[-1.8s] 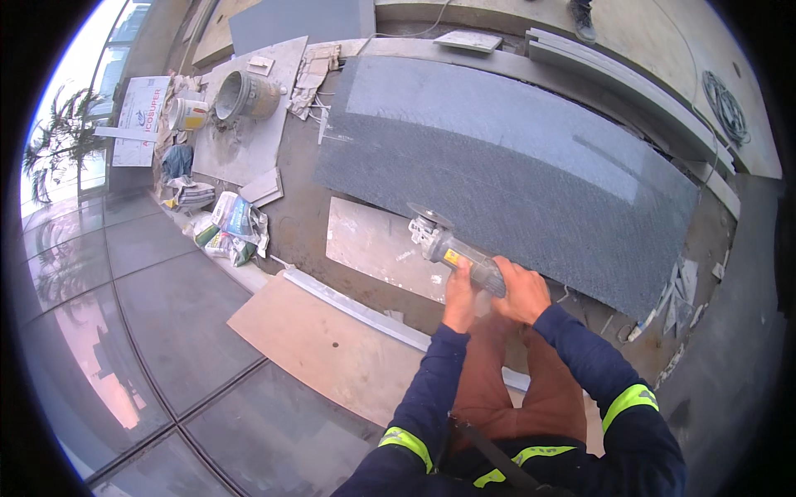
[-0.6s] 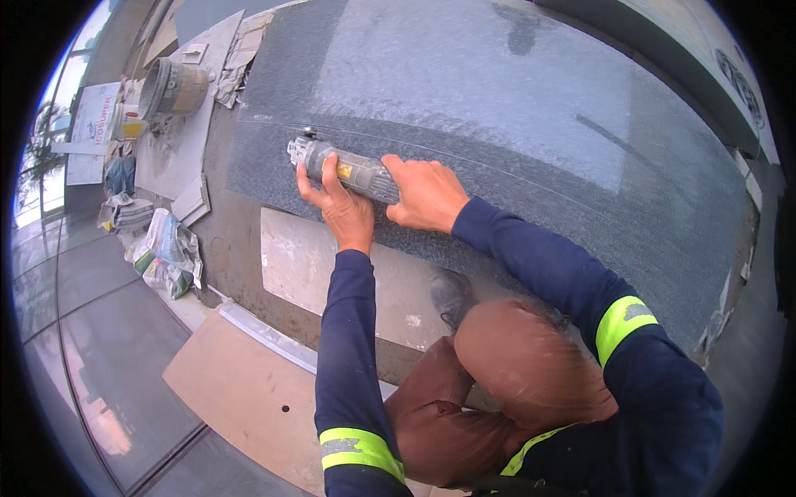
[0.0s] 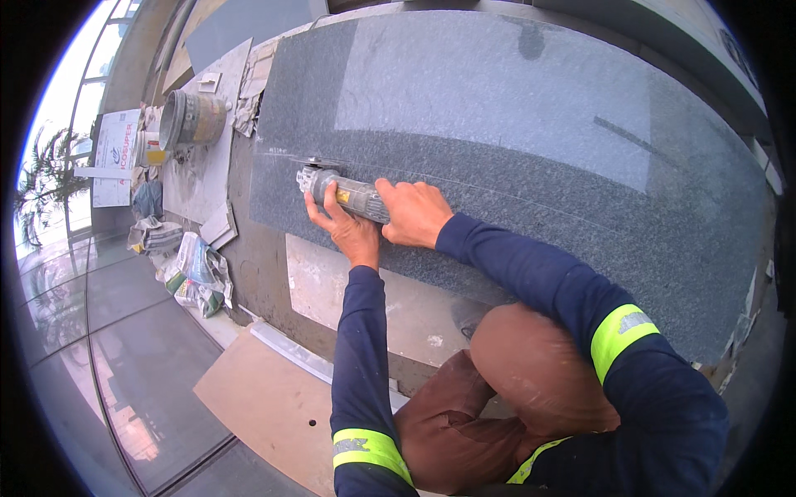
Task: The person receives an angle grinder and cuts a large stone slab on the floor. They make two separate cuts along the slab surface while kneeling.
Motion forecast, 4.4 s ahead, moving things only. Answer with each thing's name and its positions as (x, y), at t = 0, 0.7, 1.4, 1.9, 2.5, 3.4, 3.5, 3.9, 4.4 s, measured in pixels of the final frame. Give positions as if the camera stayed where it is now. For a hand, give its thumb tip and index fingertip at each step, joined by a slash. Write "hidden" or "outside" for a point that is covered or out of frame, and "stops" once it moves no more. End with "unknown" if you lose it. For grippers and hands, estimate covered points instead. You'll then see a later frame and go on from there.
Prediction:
left hand: (362, 201)/(333, 181) (364, 197)/(337, 177) (368, 195)/(342, 177) (371, 197)/(345, 178) (373, 194)/(349, 174) (374, 195)/(351, 175) (376, 194)/(352, 174) (383, 198)/(356, 177) (383, 200)/(360, 175)
right hand: (394, 222)/(389, 192) (399, 216)/(390, 188) (394, 215)/(390, 193) (395, 222)/(390, 194) (397, 218)/(392, 190) (396, 215)/(377, 180) (396, 215)/(377, 178) (400, 217)/(381, 178) (404, 215)/(389, 183)

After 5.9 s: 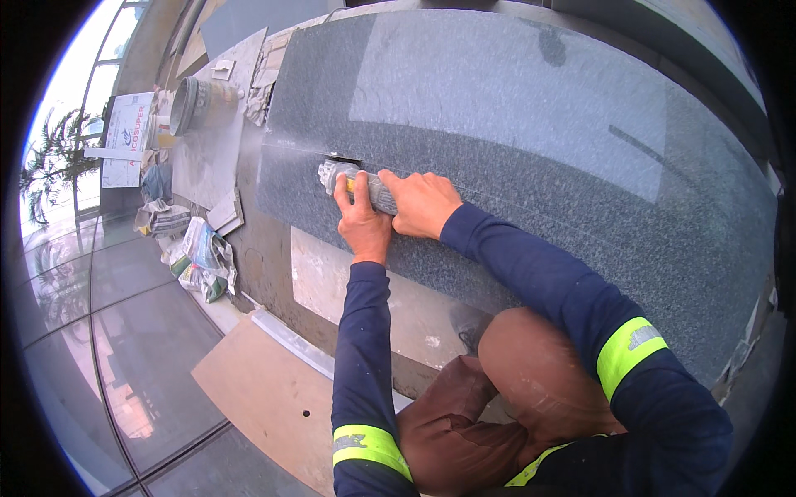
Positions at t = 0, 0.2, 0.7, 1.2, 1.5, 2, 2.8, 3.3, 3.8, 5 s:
grey angle grinder: (367, 188) (370, 188) (378, 192) (369, 189) (374, 190) (373, 189) (381, 194) (386, 197) (373, 189) (395, 201)
left hand: (381, 198)/(363, 172) (384, 199)/(366, 173) (390, 203)/(374, 176) (383, 199)/(367, 173) (389, 201)/(369, 174) (387, 201)/(370, 175) (392, 206)/(377, 177) (395, 210)/(382, 180) (383, 203)/(370, 174) (399, 216)/(392, 183)
right hand: (403, 212)/(393, 181) (408, 214)/(392, 177) (420, 221)/(400, 178) (410, 215)/(393, 177) (415, 216)/(397, 177) (413, 216)/(397, 179) (425, 224)/(406, 180) (433, 228)/(412, 181) (413, 217)/(396, 178) (444, 234)/(423, 185)

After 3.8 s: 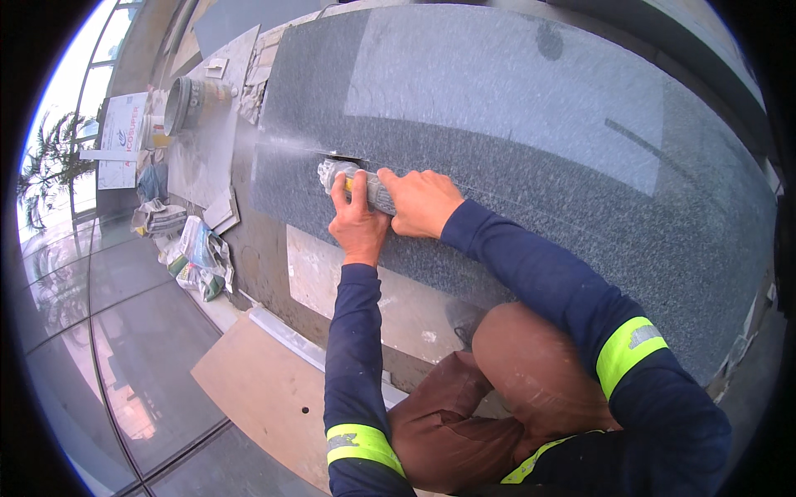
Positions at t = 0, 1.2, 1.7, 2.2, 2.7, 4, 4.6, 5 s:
grey angle grinder: (366, 186) (388, 198) (368, 189) (381, 194) (390, 197) (392, 197) (376, 190) (390, 197)
left hand: (376, 200)/(362, 171) (392, 213)/(384, 180) (375, 203)/(365, 172) (386, 211)/(378, 178) (393, 214)/(388, 181) (395, 215)/(390, 181) (380, 208)/(372, 175) (390, 217)/(387, 182)
right hand: (405, 214)/(388, 175) (437, 230)/(415, 182) (409, 214)/(392, 177) (428, 224)/(408, 179) (438, 227)/(421, 187) (441, 228)/(424, 187) (419, 217)/(399, 176) (440, 229)/(418, 184)

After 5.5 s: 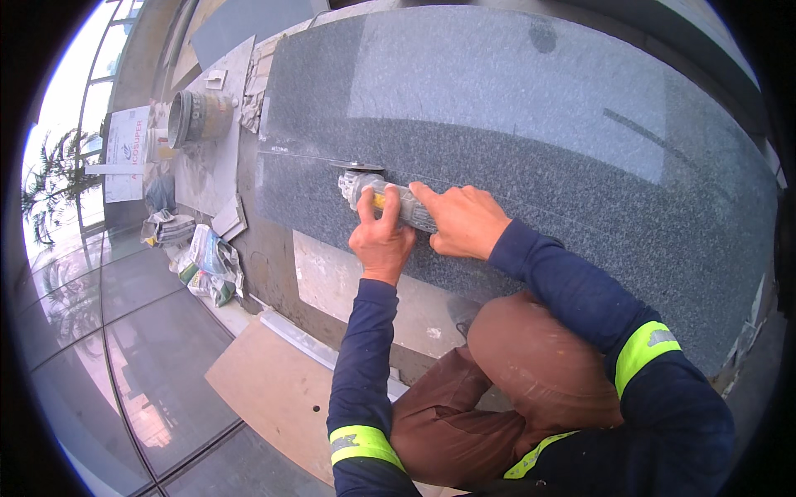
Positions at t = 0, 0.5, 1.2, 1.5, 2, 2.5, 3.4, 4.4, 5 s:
grey angle grinder: (394, 201) (378, 192) (382, 193) (389, 197) (398, 201) (383, 196) (399, 203) (400, 206) (391, 200)
left hand: (398, 218)/(392, 186) (381, 210)/(375, 178) (386, 211)/(379, 180) (393, 216)/(387, 183) (402, 218)/(396, 186) (387, 212)/(381, 181) (403, 221)/(397, 188) (396, 223)/(395, 189) (390, 216)/(388, 183)
right hand: (444, 231)/(425, 193) (420, 216)/(401, 180) (425, 219)/(408, 183) (437, 226)/(414, 184) (450, 232)/(425, 185) (429, 223)/(409, 184) (451, 233)/(433, 197) (448, 233)/(435, 202) (438, 226)/(417, 187)

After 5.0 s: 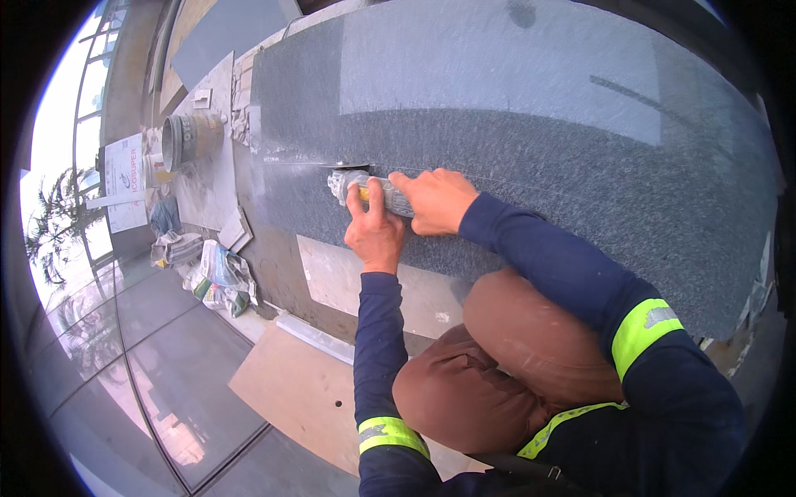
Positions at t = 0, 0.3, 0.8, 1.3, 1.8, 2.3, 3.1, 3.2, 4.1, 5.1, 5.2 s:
grey angle grinder: (378, 194) (378, 192) (390, 196) (396, 198) (384, 195) (392, 197) (392, 197) (386, 193) (406, 197) stops
left hand: (381, 210)/(374, 178) (381, 210)/(373, 177) (391, 214)/(385, 182) (396, 214)/(392, 183) (387, 213)/(380, 180) (394, 215)/(388, 182) (395, 213)/(389, 181) (390, 210)/(384, 179) (407, 216)/(402, 183) stops
right hand: (426, 214)/(401, 179) (423, 212)/(400, 179) (441, 219)/(412, 178) (450, 222)/(420, 177) (434, 216)/(406, 177) (444, 219)/(415, 178) (444, 218)/(416, 177) (437, 213)/(410, 174) (462, 221)/(433, 178) stops

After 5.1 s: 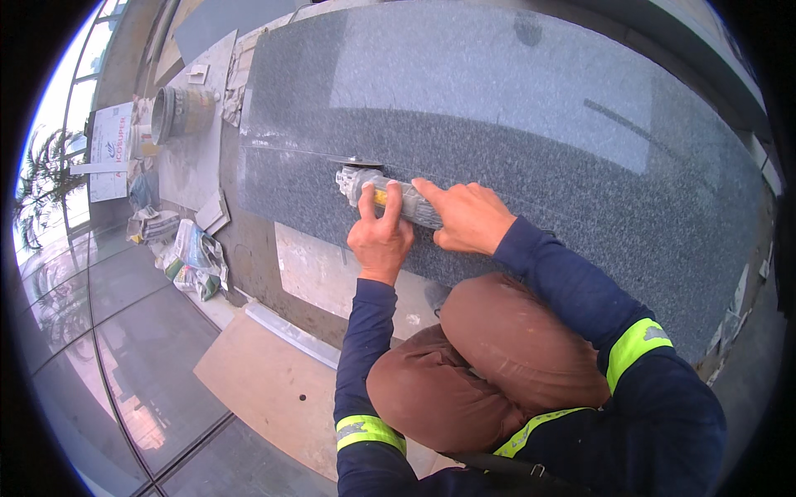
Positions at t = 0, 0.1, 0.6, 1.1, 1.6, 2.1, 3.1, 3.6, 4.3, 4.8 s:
left hand: (394, 218)/(394, 182) (394, 219)/(393, 184) (384, 215)/(382, 180) (396, 220)/(398, 185) (400, 222)/(400, 187) (393, 215)/(393, 182) (392, 217)/(391, 183) (409, 219)/(412, 189) (397, 217)/(398, 184) (405, 217)/(408, 186)
right hand: (447, 231)/(422, 179) (447, 231)/(423, 180) (433, 222)/(410, 178) (451, 234)/(425, 183) (455, 235)/(429, 184) (450, 226)/(422, 179) (446, 227)/(421, 183) (469, 237)/(443, 189) (452, 229)/(426, 183) (465, 231)/(438, 186)

